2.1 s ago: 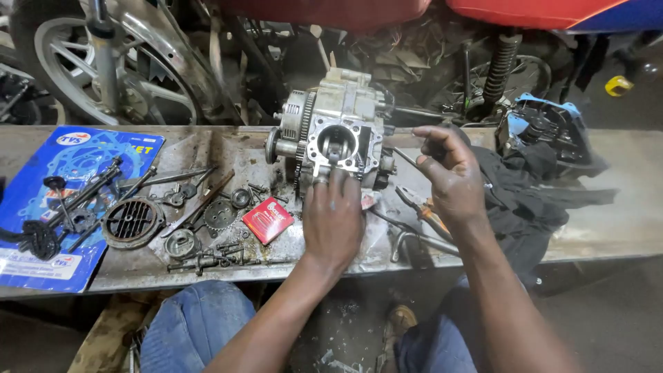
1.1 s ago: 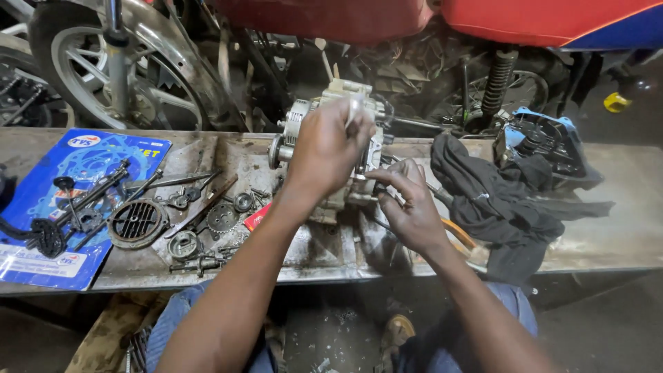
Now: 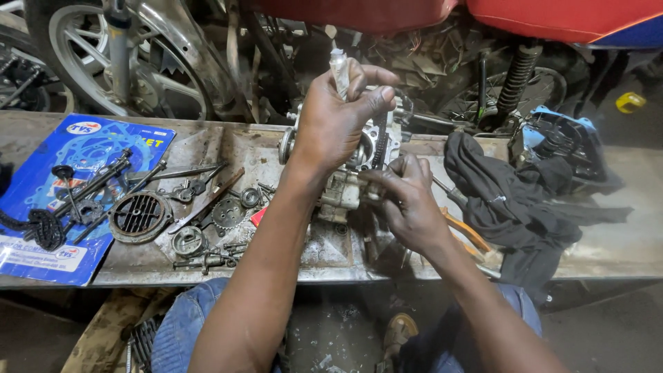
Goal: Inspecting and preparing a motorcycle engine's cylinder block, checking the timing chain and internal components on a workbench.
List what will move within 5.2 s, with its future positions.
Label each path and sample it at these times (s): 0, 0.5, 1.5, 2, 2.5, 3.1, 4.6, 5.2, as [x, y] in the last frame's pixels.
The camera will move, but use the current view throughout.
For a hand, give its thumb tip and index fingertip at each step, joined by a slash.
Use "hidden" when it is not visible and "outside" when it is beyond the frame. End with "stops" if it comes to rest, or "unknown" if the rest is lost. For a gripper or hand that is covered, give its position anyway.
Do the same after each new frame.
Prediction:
small crumpled sealant tube: [340, 73] [337, 72] [333, 73] [333, 78] [346, 127] hidden [275, 103] [295, 100]
black timing chain: [380, 147] [383, 146] [386, 147] [387, 148] [402, 164] [365, 201] hidden hidden
left hand: [391, 94]/[354, 98] [394, 93]/[393, 86] [389, 92]/[371, 103] [387, 98]/[347, 104] [400, 148]/[359, 157] [353, 270]/[356, 264] [305, 114]/[284, 133] [279, 84]/[302, 108]
right hand: [388, 199]/[361, 175] [390, 193]/[367, 178] [416, 190]/[385, 181] [423, 201]/[393, 177] [439, 179]/[423, 161] [430, 180]/[419, 156] [339, 194]/[338, 168] [352, 196]/[351, 168]

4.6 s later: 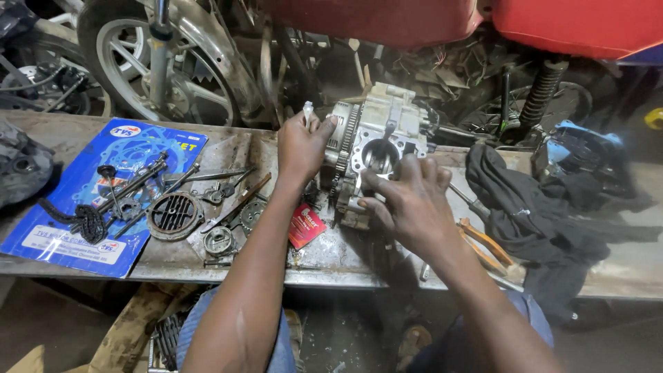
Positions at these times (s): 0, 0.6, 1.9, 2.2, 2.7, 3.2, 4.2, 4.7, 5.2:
small crumpled sealant tube: [308, 114] [330, 112] hidden [333, 142] [320, 117] [318, 118] [317, 119] [320, 128] [335, 136]
left hand: [335, 124]/[314, 142] [317, 97]/[335, 119] [373, 147]/[366, 166] [335, 124]/[347, 138] [317, 119]/[332, 131] [316, 120]/[330, 132] [315, 120]/[327, 133] [338, 131]/[333, 140] [356, 170]/[348, 163]
right hand: [366, 202]/[365, 177] [378, 205]/[378, 178] [392, 168]/[383, 138] [390, 166]/[374, 149] [380, 180]/[361, 164] [386, 176]/[362, 165] [383, 178]/[358, 169] [397, 164]/[386, 109] [433, 143]/[444, 82]

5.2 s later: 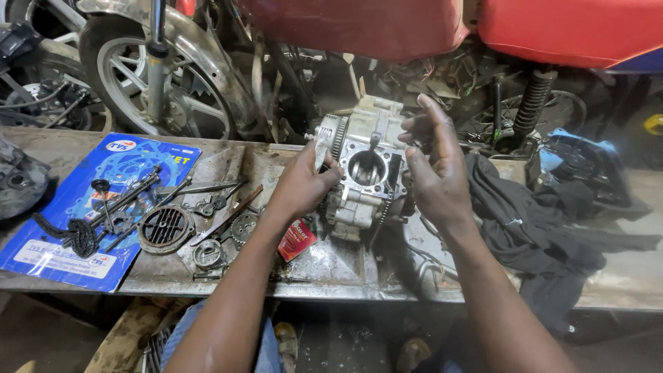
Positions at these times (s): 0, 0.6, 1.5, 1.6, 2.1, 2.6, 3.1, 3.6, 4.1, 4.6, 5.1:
small crumpled sealant tube: [321, 148] [313, 149] [294, 138] [293, 138] [287, 137] [285, 134] [300, 141] [293, 139] [295, 135] [298, 132] [292, 128]
left hand: [342, 181]/[335, 174] [328, 149]/[324, 164] [311, 131]/[316, 147] [321, 153]/[310, 156] [301, 148]/[301, 150] [296, 152]/[300, 150] [327, 157]/[318, 154] [317, 158]/[306, 153] [315, 144]/[312, 144] [301, 129]/[317, 149] [295, 128]/[311, 147]
right hand: [413, 154]/[422, 95] [422, 161]/[434, 104] [410, 170]/[431, 99] [422, 168]/[421, 112] [362, 187]/[337, 183] [368, 190]/[346, 194] [382, 193]/[360, 191] [361, 199]/[349, 191] [419, 194]/[400, 171] [396, 193]/[383, 174] [402, 193]/[383, 169]

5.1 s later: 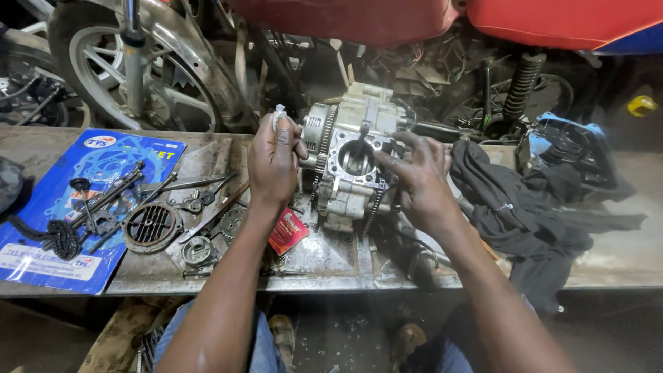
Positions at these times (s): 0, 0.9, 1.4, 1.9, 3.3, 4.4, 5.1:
small crumpled sealant tube: [279, 118] [285, 121] [284, 121] [283, 120] [283, 121] [328, 146] [321, 140]
left hand: [282, 118]/[300, 137] [287, 120]/[303, 140] [286, 122]/[303, 139] [286, 120]/[302, 139] [286, 120]/[301, 140] [335, 156]/[335, 157] [325, 149]/[326, 152]
right hand: [394, 182]/[374, 158] [414, 167]/[371, 154] [421, 166]/[381, 157] [408, 165]/[379, 150] [414, 168]/[387, 142] [409, 174]/[381, 160] [408, 180]/[375, 167]

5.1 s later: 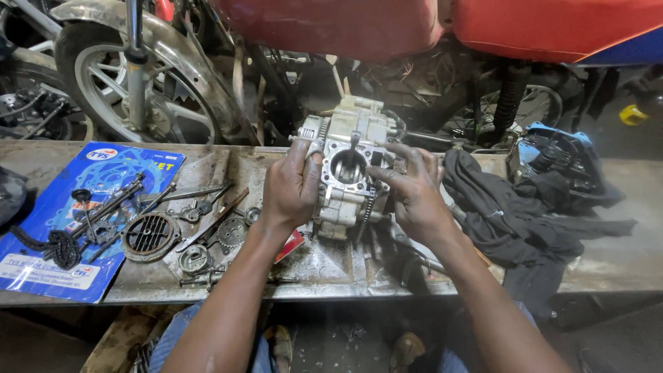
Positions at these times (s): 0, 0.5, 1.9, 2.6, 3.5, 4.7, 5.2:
small crumpled sealant tube: [314, 149] [313, 149] [306, 147] [306, 147] [305, 146] [295, 183] [300, 202]
left hand: [317, 158]/[320, 162] [317, 158]/[320, 162] [311, 153]/[315, 158] [312, 156]/[315, 159] [308, 153]/[314, 157] [298, 195]/[310, 200] [304, 213]/[296, 218]
right hand: [399, 188]/[366, 175] [396, 190]/[357, 184] [375, 213]/[351, 204] [387, 209]/[349, 193] [345, 209]/[337, 171] [339, 217]/[340, 181] [355, 185]/[359, 163]

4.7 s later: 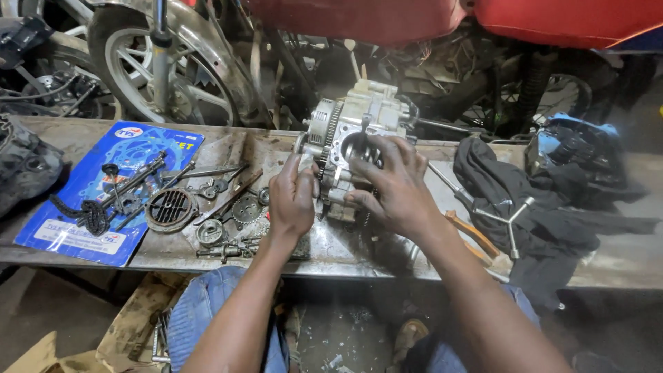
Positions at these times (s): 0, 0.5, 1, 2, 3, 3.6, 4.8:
small crumpled sealant tube: [306, 163] [311, 183] [318, 203] [334, 245] [372, 233] [386, 231] [353, 254]
left hand: [308, 174]/[320, 180] [314, 193]/[307, 199] [305, 225]/[307, 219] [335, 242]/[333, 245] [369, 234]/[370, 239] [383, 231]/[381, 234] [246, 199]/[253, 181]
right hand: [346, 197]/[349, 162] [363, 165]/[368, 145] [439, 139]/[421, 133] [379, 247]/[380, 236] [390, 226]/[391, 199] [402, 216]/[399, 204] [366, 249]/[370, 224]

